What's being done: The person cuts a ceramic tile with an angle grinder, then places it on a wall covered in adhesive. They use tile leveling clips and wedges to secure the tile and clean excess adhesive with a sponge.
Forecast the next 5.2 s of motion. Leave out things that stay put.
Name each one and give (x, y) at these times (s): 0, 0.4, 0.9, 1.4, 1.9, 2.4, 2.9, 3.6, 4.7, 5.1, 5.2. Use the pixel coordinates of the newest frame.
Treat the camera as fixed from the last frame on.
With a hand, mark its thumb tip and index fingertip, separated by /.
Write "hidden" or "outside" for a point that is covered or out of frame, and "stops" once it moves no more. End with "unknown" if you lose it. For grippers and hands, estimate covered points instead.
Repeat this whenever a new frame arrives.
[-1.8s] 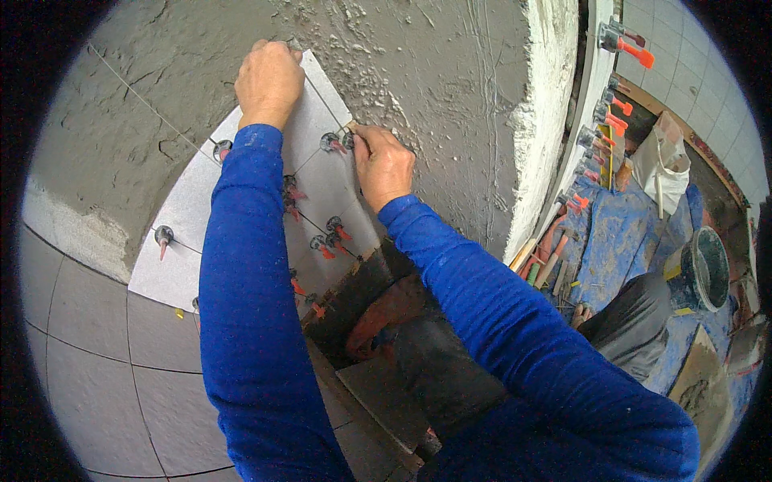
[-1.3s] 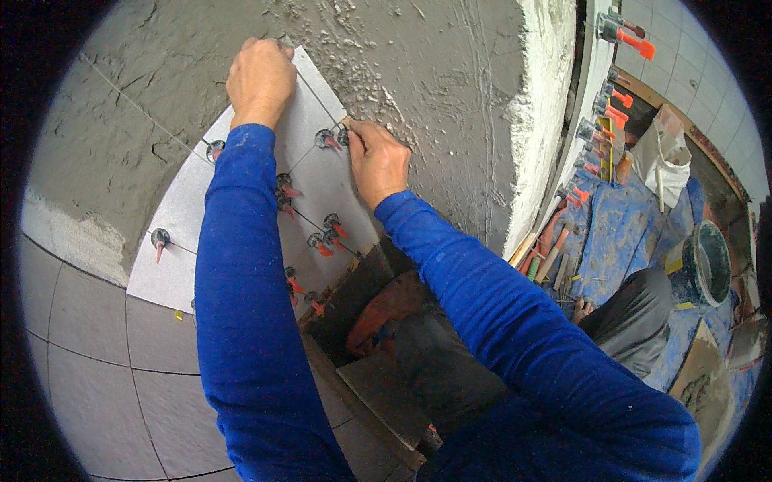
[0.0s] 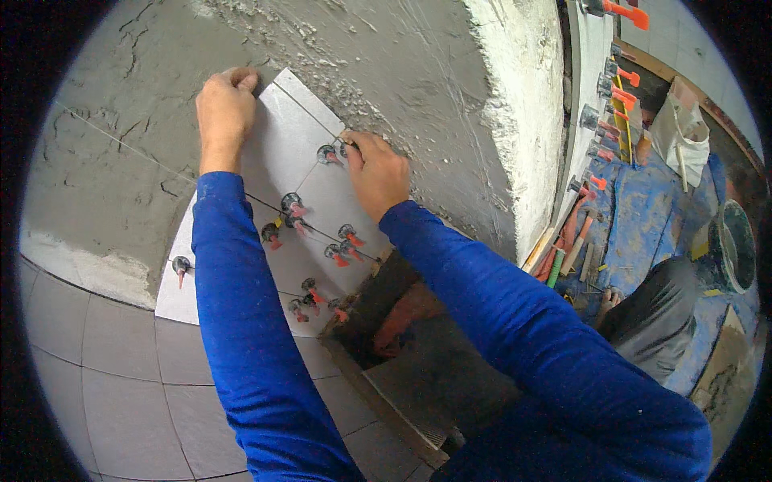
left hand: (251, 75)/(249, 72) (276, 76)/(268, 77) (275, 75)/(267, 76) (276, 75)/(266, 79) (261, 85)/(254, 88) (268, 80)/(257, 81) (266, 78)/(257, 78) (260, 78)/(252, 80) (271, 87)/(258, 84) (281, 94)/(256, 74) (298, 112)/(257, 66)
right hand: (349, 149)/(349, 136) (351, 148)/(350, 137) (352, 151)/(351, 136) (513, 327)/(507, 320) (540, 322)/(532, 313) (551, 316)/(546, 306) (547, 315)/(543, 304) (542, 316)/(538, 305) stops

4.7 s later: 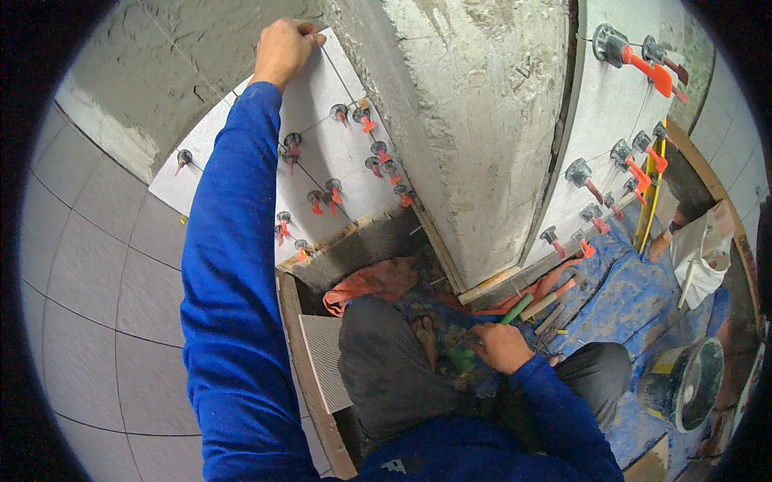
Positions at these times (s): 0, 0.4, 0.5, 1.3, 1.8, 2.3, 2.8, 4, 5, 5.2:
left hand: (322, 37)/(313, 30) (327, 46)/(313, 21) (335, 67)/(313, 15) (354, 104)/(300, 61) (351, 106)/(298, 70) (299, 66)/(245, 63) (306, 45)/(301, 33) (314, 30)/(309, 29) stops

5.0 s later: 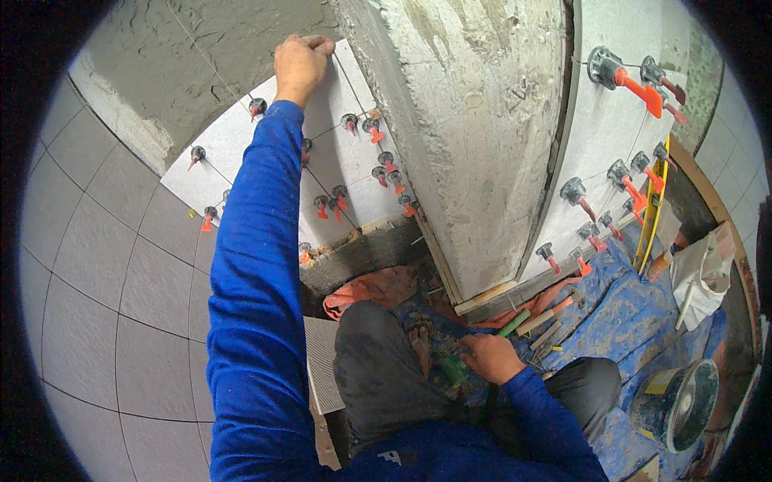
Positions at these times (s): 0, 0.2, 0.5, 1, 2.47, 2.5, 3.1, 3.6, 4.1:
left hand: (328, 43)/(323, 41) (329, 42)/(325, 40) (326, 50)/(328, 41) (329, 46)/(329, 41) (473, 267)/(416, 198) (474, 269)/(419, 199) (464, 262)/(428, 206) (345, 264)/(345, 256) (385, 350)/(382, 354)
right hand: (464, 358)/(464, 343) (465, 358)/(465, 343) (463, 358)/(465, 344) (466, 358)/(467, 345) (475, 368)/(476, 358) (474, 369)/(475, 359) (472, 367)/(470, 358) (483, 374)/(482, 362) (500, 379)/(499, 364)

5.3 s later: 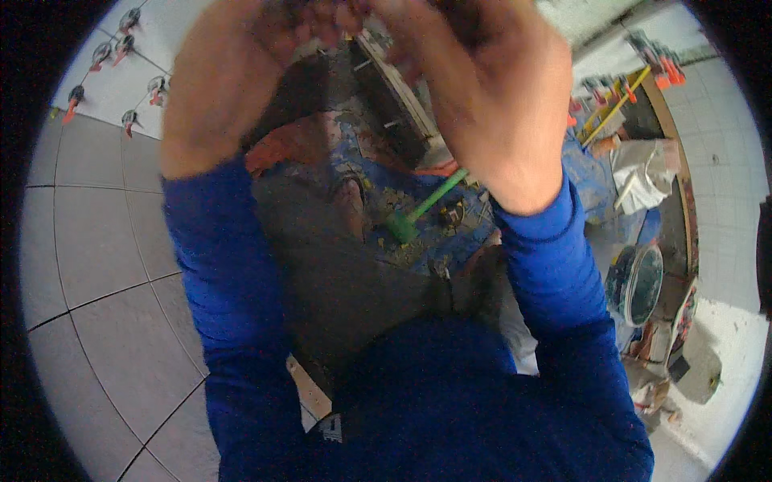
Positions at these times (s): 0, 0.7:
tile leveling clip with red handle: (341, 12) outside
right hand: (397, 12)/outside outside

